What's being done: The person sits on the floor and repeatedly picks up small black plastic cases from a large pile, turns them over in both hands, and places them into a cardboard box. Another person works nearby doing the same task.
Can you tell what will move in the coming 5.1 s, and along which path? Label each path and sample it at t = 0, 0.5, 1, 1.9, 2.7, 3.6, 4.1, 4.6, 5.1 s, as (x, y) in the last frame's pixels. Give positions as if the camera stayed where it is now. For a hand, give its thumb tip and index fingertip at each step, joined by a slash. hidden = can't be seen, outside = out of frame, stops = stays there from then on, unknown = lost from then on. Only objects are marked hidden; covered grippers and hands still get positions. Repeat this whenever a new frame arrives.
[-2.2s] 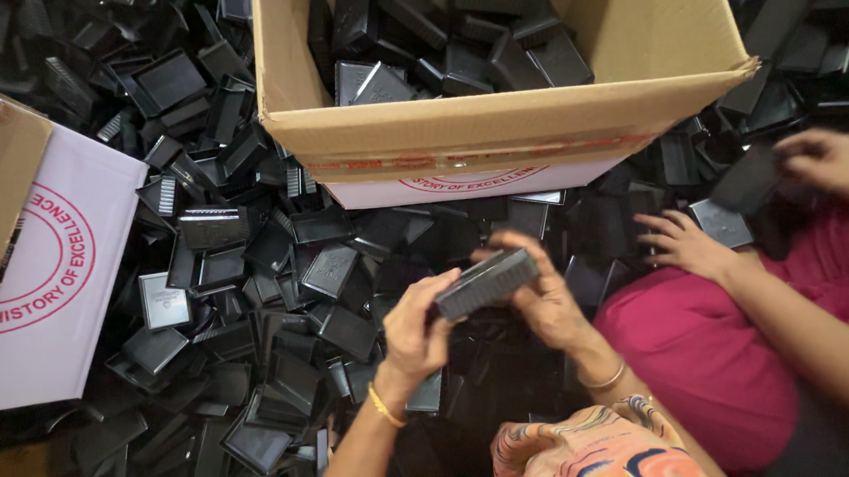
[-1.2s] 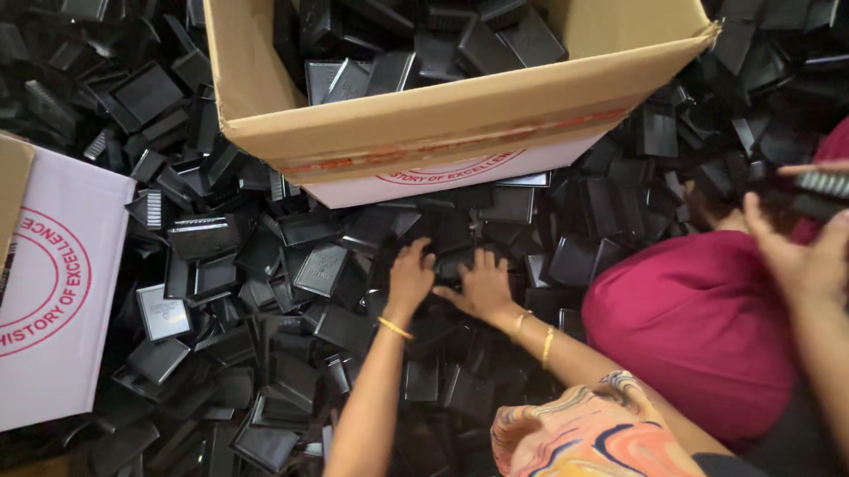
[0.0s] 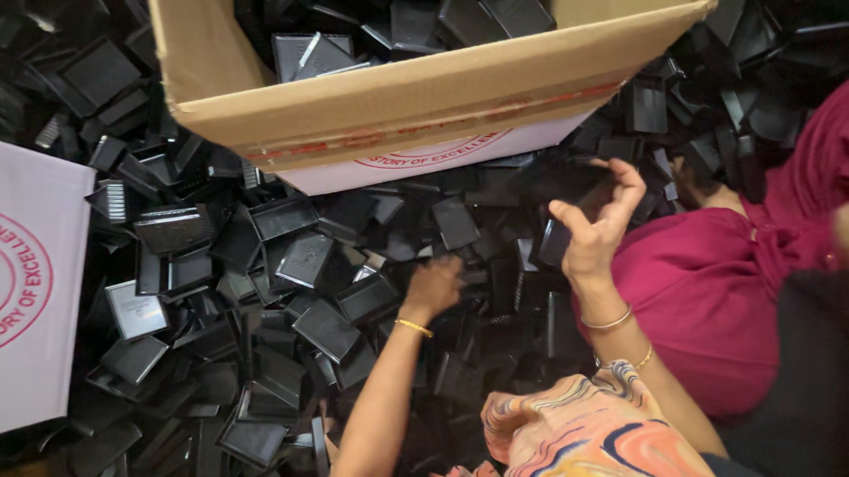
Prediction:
black plastic case: (581, 193) (521, 230) (462, 248) (470, 254) (368, 22) stops
black plastic case: hidden hidden hidden hidden hidden (315, 269) (416, 269) (422, 269) (433, 259)
left hand: (458, 286)/(454, 265) (432, 255)/(431, 242) (447, 280)/(442, 242) (475, 313)/(475, 261) (183, 137)/(170, 125) (267, 287)/(281, 240) (445, 291)/(407, 240) (442, 303)/(422, 252) (418, 284)/(410, 249)
right hand: (555, 208)/(612, 163) (531, 214)/(534, 187) (489, 252)/(473, 207) (496, 276)/(493, 196) (467, 275)/(469, 227) (437, 263)/(437, 210) (451, 296)/(435, 234) (444, 302)/(437, 225) (468, 254)/(469, 224)

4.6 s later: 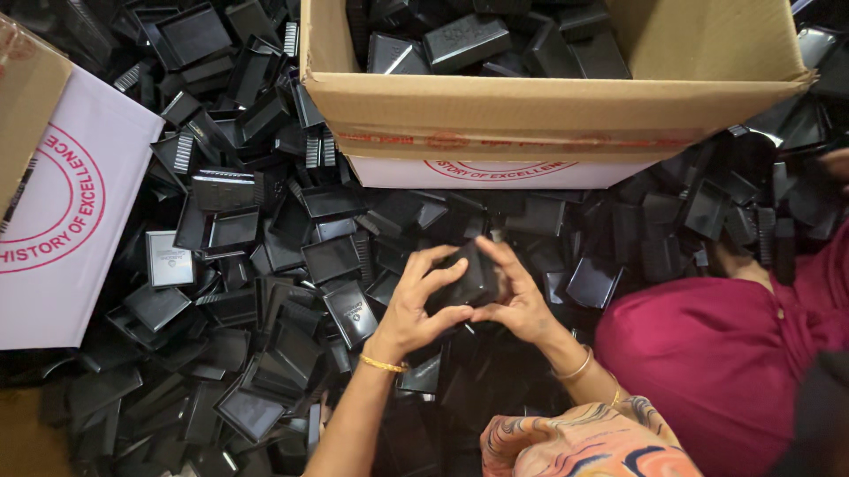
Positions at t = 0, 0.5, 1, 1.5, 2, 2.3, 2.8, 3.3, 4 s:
black plastic case: (468, 277) (481, 270) (392, 53) stops
black plastic case: hidden hidden hidden hidden (583, 267) (613, 253) (676, 257) (669, 257) (513, 267)
left hand: (471, 315)/(464, 262) (453, 292)/(456, 257) (312, 171)/(312, 166) (373, 270)/(364, 255) (476, 274)/(477, 244) (462, 290)/(467, 259) (543, 328)/(540, 294) (552, 315)/(560, 279) (498, 312)/(505, 259)
right hand: (469, 315)/(479, 240) (501, 274)/(508, 246) (480, 315)/(482, 290) (456, 329)/(470, 288) (607, 230)/(609, 203) (658, 239)/(649, 212) (738, 257)/(735, 222) (727, 253)/(722, 219) (531, 284)/(531, 239)

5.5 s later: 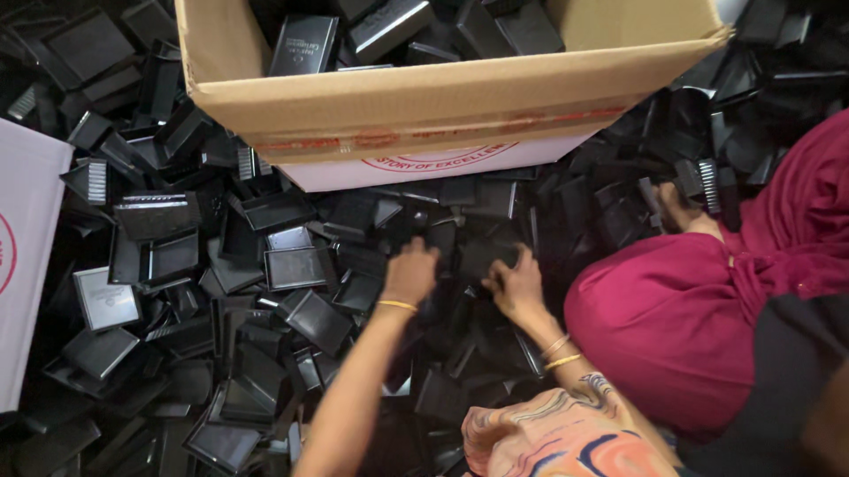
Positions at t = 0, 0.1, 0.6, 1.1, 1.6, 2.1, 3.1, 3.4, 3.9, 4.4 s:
black plastic case: (488, 260) (486, 257) (452, 258) (455, 261) (468, 261) (463, 250) hidden hidden hidden hidden
black plastic case: hidden hidden hidden hidden hidden hidden hidden hidden (340, 255) (435, 260)
left hand: (431, 269)/(434, 251) (397, 255)/(403, 236) (449, 298)/(441, 275) (458, 309)/(445, 265) (467, 314)/(455, 264) (435, 273)/(424, 242) (265, 215)/(229, 171) (255, 309)/(243, 300) (310, 276)/(297, 233) (444, 300)/(429, 280)
right hand: (484, 281)/(491, 270) (488, 283)/(490, 258) (485, 259)/(486, 211) (465, 303)/(470, 222) (495, 244)/(502, 204) (480, 258)/(476, 239) (461, 241)/(464, 227) (468, 259)/(457, 225) (420, 302)/(430, 262) (454, 278)/(424, 238)

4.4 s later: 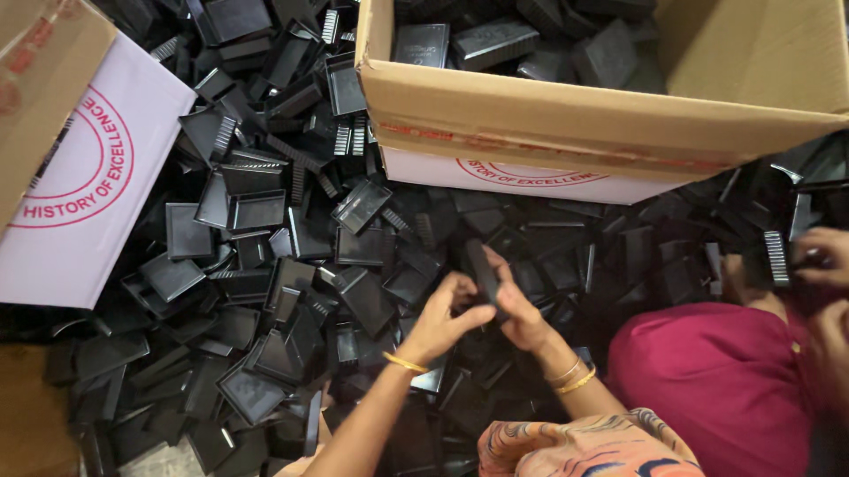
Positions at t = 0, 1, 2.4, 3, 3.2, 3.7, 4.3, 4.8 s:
black plastic case: (480, 276) (465, 296) (523, 226) (492, 27) stops
black plastic case: hidden (530, 228) (530, 228) (530, 228) (530, 228) (525, 229) (523, 271) (515, 272)
left hand: (486, 314)/(475, 292) (472, 313)/(476, 277) (471, 237)/(489, 202) (438, 246)/(439, 238) (432, 247)/(433, 241) (507, 243)/(515, 209) (495, 302)/(492, 261) (506, 307)/(488, 259)
right hand: (505, 296)/(482, 251) (484, 318)/(473, 265) (526, 267)/(545, 227) (463, 313)/(474, 274) (473, 308)/(482, 298) (461, 318)/(469, 290) (534, 268)/(539, 258) (540, 276)/(530, 246)

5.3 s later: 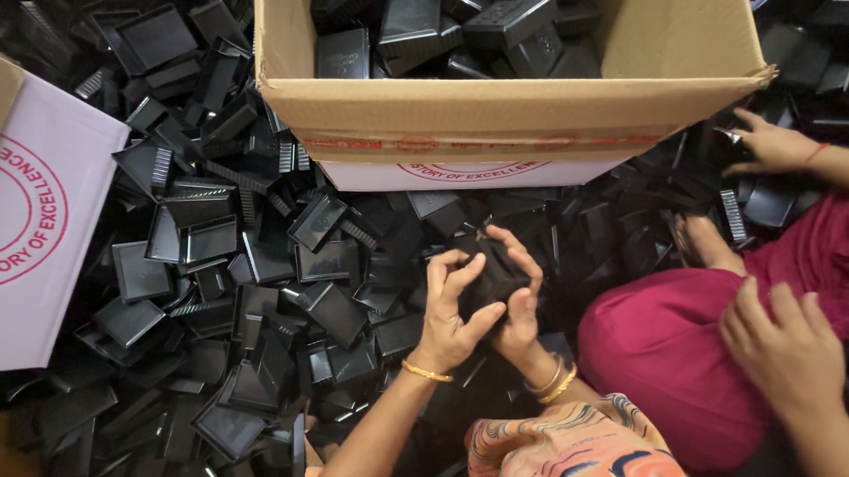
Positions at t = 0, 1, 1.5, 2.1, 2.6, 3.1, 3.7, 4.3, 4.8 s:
black plastic case: (487, 273) (549, 282) hidden hidden hidden hidden hidden hidden hidden
black plastic case: hidden hidden hidden hidden (475, 267) (472, 276) (455, 274) (463, 266) (476, 274)
left hand: (501, 310)/(479, 259) (513, 317)/(513, 283) (286, 108)/(267, 77) (285, 236)/(283, 234) (236, 242)/(172, 239) (236, 245)/(152, 225) (365, 311)/(352, 254) (456, 309)/(432, 259) (440, 297)/(431, 252)
right hand: (524, 293)/(510, 251) (639, 236)/(574, 251) (443, 327)/(450, 287) (446, 297)/(452, 285) (479, 282)/(495, 271) (476, 288)/(487, 257) (478, 301)/(472, 227) (499, 259)/(486, 225) (496, 282)/(497, 259)

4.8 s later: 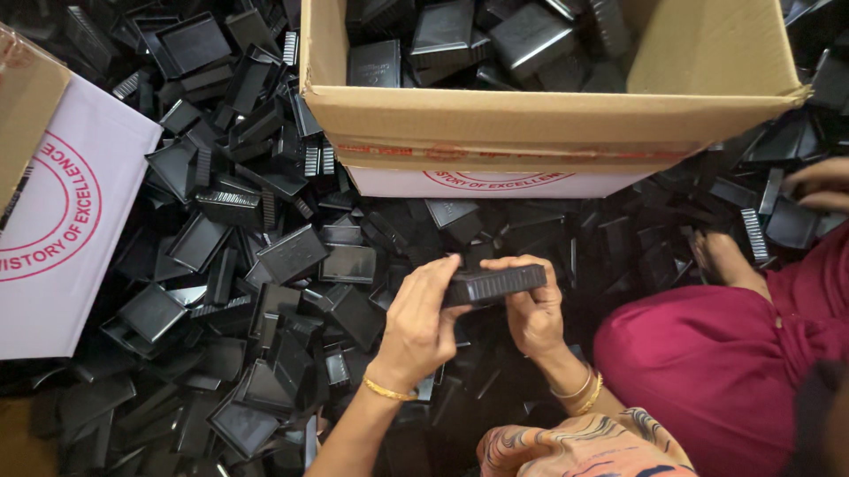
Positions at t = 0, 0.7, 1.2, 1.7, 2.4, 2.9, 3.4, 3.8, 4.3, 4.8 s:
black plastic case: (495, 284) (475, 310) (476, 295) (497, 285) hidden hidden hidden hidden hidden hidden
black plastic case: hidden hidden hidden hidden hidden (530, 262) (526, 272) (526, 282) (510, 291) (479, 282)
black plastic case half: hidden hidden hidden hidden hidden hidden hidden hidden (235, 250) (463, 286)
left hand: (459, 304)/(453, 259) (480, 343)/(473, 291) (470, 330)/(440, 265) (482, 342)/(480, 289) (420, 156)/(409, 120) (416, 284)/(382, 245) (265, 211)/(242, 210) (226, 223)/(209, 209) (274, 263)/(244, 257) (478, 330)/(474, 280)
right hand: (513, 291)/(515, 269) (480, 348)/(475, 282) (496, 336)/(499, 271) (509, 310)/(516, 247) (480, 314)/(473, 288) (509, 272)/(543, 232) (519, 278)/(535, 239) (520, 286)/(532, 246) (504, 301)/(513, 258) (495, 315)/(497, 257)

